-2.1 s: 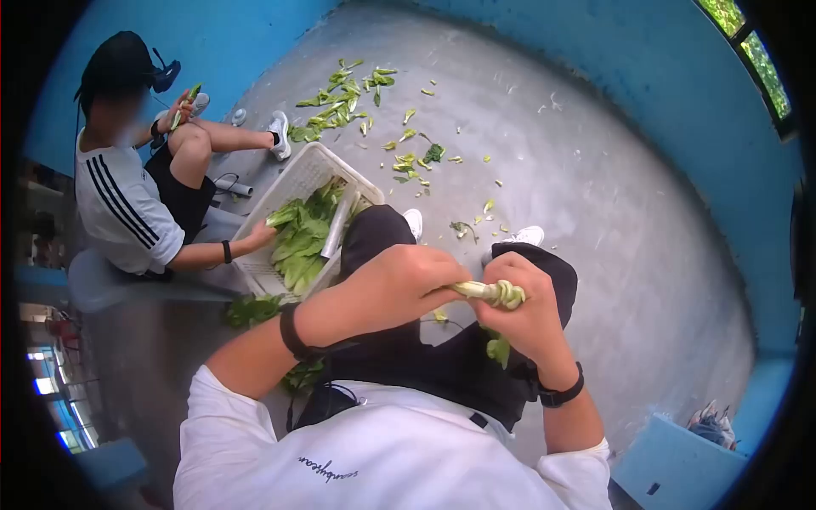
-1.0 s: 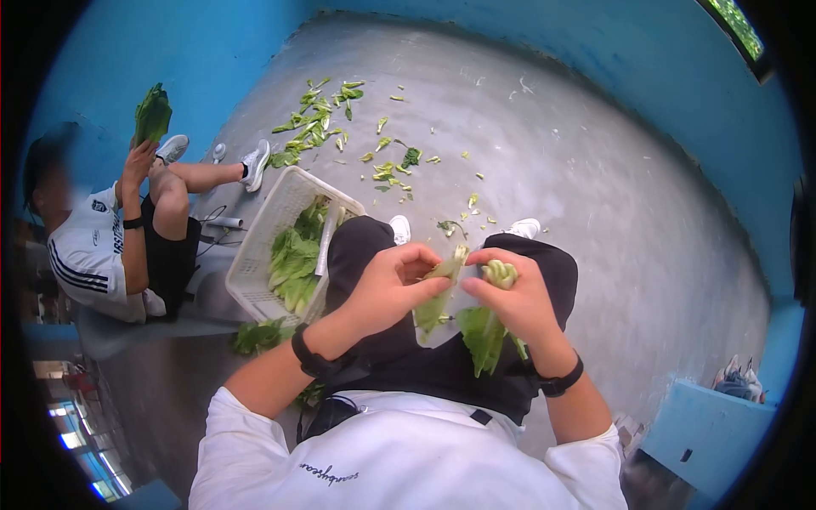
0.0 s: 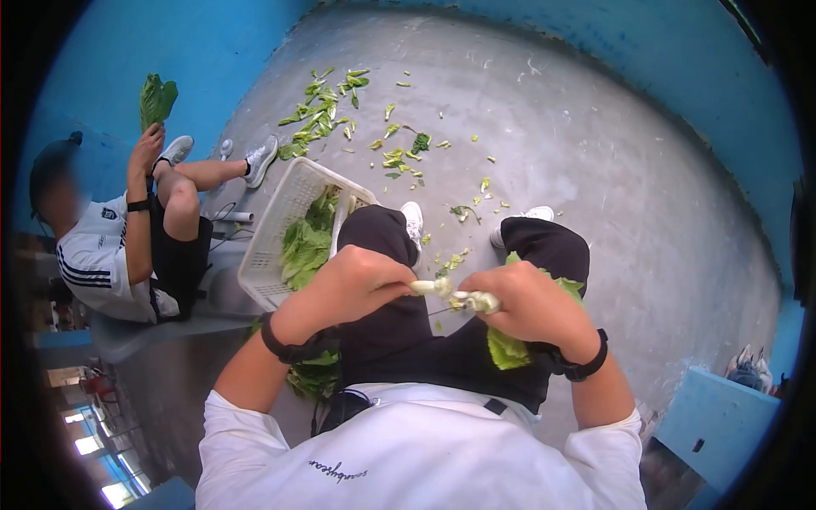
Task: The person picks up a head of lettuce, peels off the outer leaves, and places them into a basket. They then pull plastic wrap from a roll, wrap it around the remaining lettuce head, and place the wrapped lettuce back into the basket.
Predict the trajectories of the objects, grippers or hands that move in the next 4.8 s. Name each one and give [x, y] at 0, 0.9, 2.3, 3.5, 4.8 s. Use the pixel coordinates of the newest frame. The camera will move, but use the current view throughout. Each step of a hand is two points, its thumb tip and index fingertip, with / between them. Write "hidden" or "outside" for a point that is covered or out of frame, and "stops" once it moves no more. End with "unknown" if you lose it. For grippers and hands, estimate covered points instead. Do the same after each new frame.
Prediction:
bunch of lettuce leaves: [513, 312] [478, 319] [480, 315] [485, 308] [494, 268]
small lettuce heart: [411, 288] [413, 314] [427, 298] [433, 296] [402, 333]
left hand: [401, 288]/[408, 277] [422, 284]/[451, 320] [439, 300]/[429, 296] [449, 299]/[439, 299] [430, 331]/[406, 348]
right hand: [486, 304]/[468, 293] [445, 292]/[440, 284] [443, 308]/[449, 303] [452, 292]/[461, 285] [458, 341]/[450, 329]

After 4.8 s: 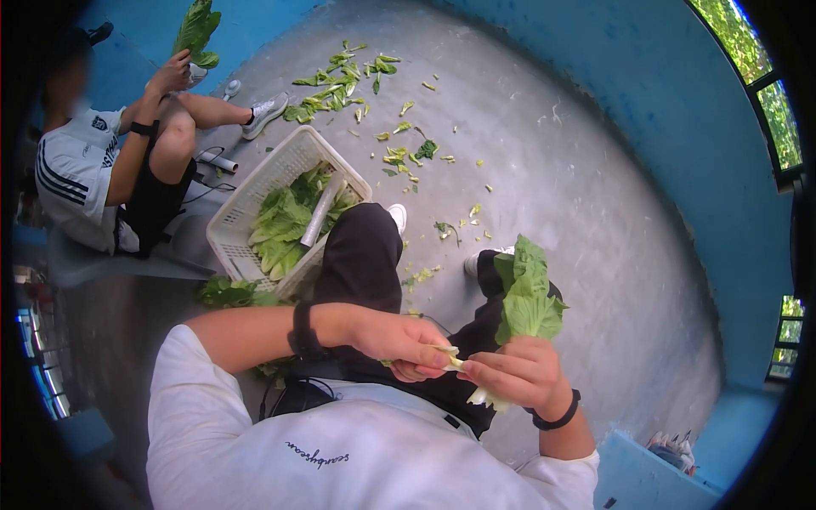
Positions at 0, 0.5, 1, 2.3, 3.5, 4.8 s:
bunch of lettuce leaves: [523, 319] [526, 319] [532, 338] [504, 374] [488, 359] [488, 353]
small lettuce heart: [421, 357] [436, 333] [388, 360] [478, 336] [478, 320] [496, 347]
left hand: [451, 362]/[419, 371] [462, 343]/[443, 352] [405, 377]/[386, 371] [493, 343]/[508, 286] [476, 333]/[475, 312] [468, 347]/[475, 332]
right hand: [471, 374]/[473, 365] [476, 344]/[478, 331] [507, 376]/[512, 363] [508, 348]/[521, 351] [484, 326]/[490, 308] [519, 316]/[517, 312]

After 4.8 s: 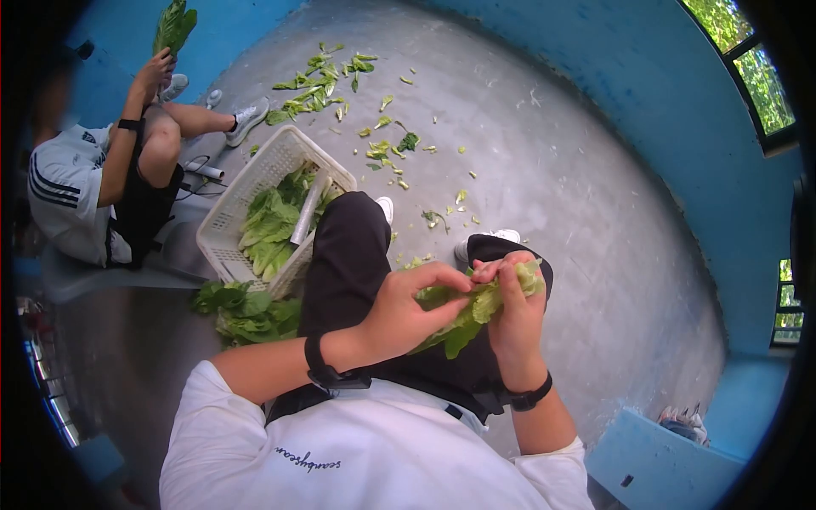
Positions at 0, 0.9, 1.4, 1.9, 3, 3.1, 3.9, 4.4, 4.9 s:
bunch of lettuce leaves: [478, 310] [480, 304] [479, 307] [489, 307] [497, 299] [500, 303] [536, 334] [514, 333] [475, 260]
small lettuce heart: [486, 302] [480, 301] [492, 308] [506, 310] hidden hidden hidden hidden hidden
left hand: [457, 306]/[462, 290] [461, 334]/[464, 293] [465, 322]/[464, 289] [466, 344]/[481, 273] [417, 292]/[434, 253] [416, 292]/[435, 257] [371, 273]/[389, 264] [248, 214]/[247, 208] [276, 235]/[282, 232]
right hand: [505, 266]/[504, 264] [519, 274]/[532, 251] [531, 272]/[532, 255] [552, 258]/[543, 264] [602, 262]/[596, 263] [612, 277]/[604, 278] [650, 316]/[641, 322] [627, 301]/[621, 303] [555, 204]/[553, 207]

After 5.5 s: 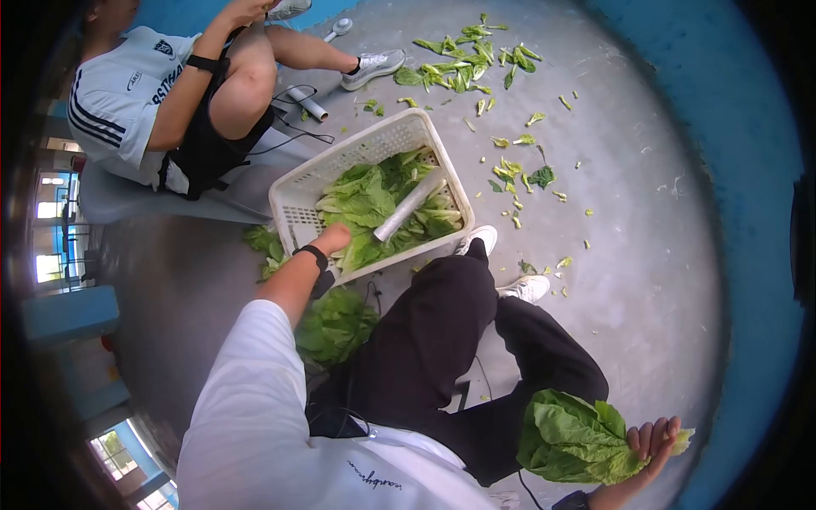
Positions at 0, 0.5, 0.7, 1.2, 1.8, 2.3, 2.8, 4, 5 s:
bunch of lettuce leaves: [589, 440] [593, 375] [580, 361] [579, 364] [574, 366] [585, 353] [590, 383] outside outside
lettuce head with thick white stem: hidden hidden hidden hidden hidden [392, 202] [397, 214] [581, 334] [517, 440]
loose green lettuce: [375, 194] [375, 194] [374, 194] [373, 211] [406, 231] [421, 237] [421, 237] hidden hidden
left hand: [350, 240]/[348, 232] [366, 215]/[365, 205] [381, 212]/[382, 203] [368, 215]/[363, 226] [380, 228]/[376, 231] [382, 234]/[392, 219] [379, 231]/[373, 217] [515, 345]/[533, 320] [560, 449]/[571, 421]
right hand: [674, 433]/[671, 434] [675, 346]/[672, 345] [660, 324]/[660, 322] [657, 335]/[655, 329] [654, 337]/[650, 333] [662, 318]/[661, 323] [669, 358]/[666, 359] outside [581, 494]/[592, 494]

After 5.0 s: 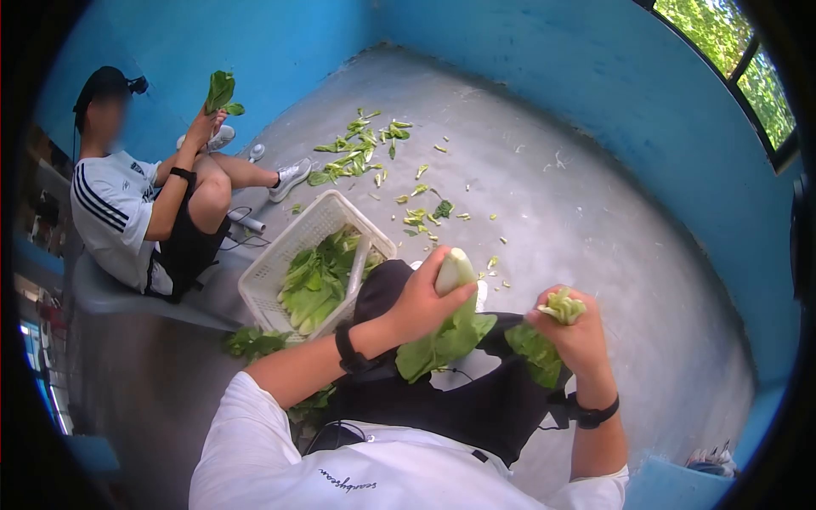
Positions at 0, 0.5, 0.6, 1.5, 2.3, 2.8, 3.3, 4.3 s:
bunch of lettuce leaves: [546, 337] [521, 336] [521, 336] [536, 353] [509, 351] [513, 357] [510, 361] [543, 374]
lettuce head with thick white stem: [449, 312] [466, 324] [467, 326] [437, 306] [454, 350] [462, 346] [458, 340] [409, 319]
left hand: [472, 286]/[463, 264] [491, 334]/[489, 307] [487, 334]/[489, 306] [463, 306]/[474, 272] [490, 343]/[483, 305] [491, 347]/[486, 310] [489, 346]/[493, 319] [441, 292]/[456, 281]
right hand: [529, 317]/[540, 312] [491, 327]/[503, 309] [497, 330]/[508, 309] [553, 323]/[550, 324] [495, 317]/[497, 312] [493, 337]/[493, 323] [511, 340]/[511, 323] [542, 344]/[539, 338]

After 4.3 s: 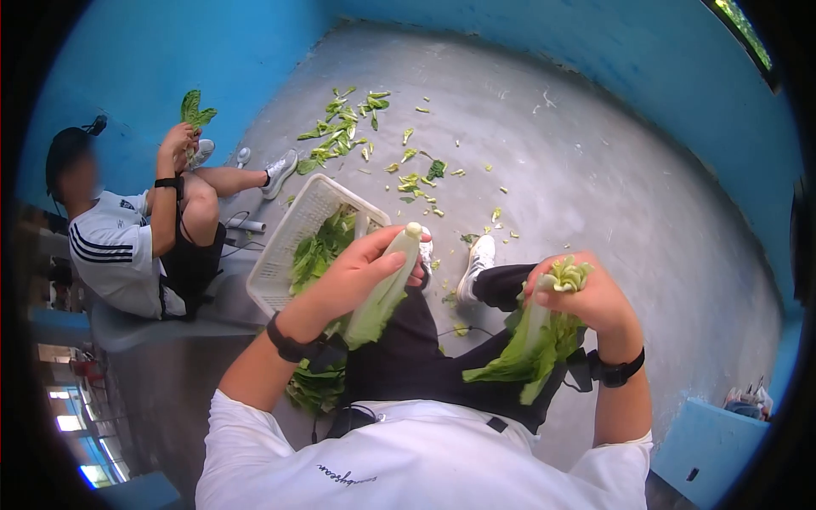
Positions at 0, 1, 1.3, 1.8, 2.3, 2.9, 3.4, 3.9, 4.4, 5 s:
bunch of lettuce leaves: [538, 331] [513, 322] [518, 323] [515, 319] [509, 315] [513, 328] [535, 323] [507, 331] [495, 316] [490, 320]
lettuce head with thick white stem: [383, 288] [445, 314] [447, 309] [443, 296] [446, 293] [406, 277] [327, 246] [363, 286] [427, 294] [445, 295]
left hand: [402, 254]/[425, 239] [482, 312]/[479, 276] [484, 305]/[481, 273] [479, 307]/[476, 276] [480, 304]/[474, 278] [449, 294]/[458, 275] [344, 232]/[344, 213] [379, 243]/[389, 227] [450, 269]/[467, 251] [466, 295]/[473, 260]
right hand: [531, 297]/[529, 290] [510, 279]/[502, 266] [518, 284]/[523, 277] [502, 294]/[522, 278] [496, 297]/[513, 275] [504, 315]/[501, 289] [556, 283]/[554, 276] [542, 263]/[531, 251] [504, 263]/[506, 260] [479, 289]/[484, 279]

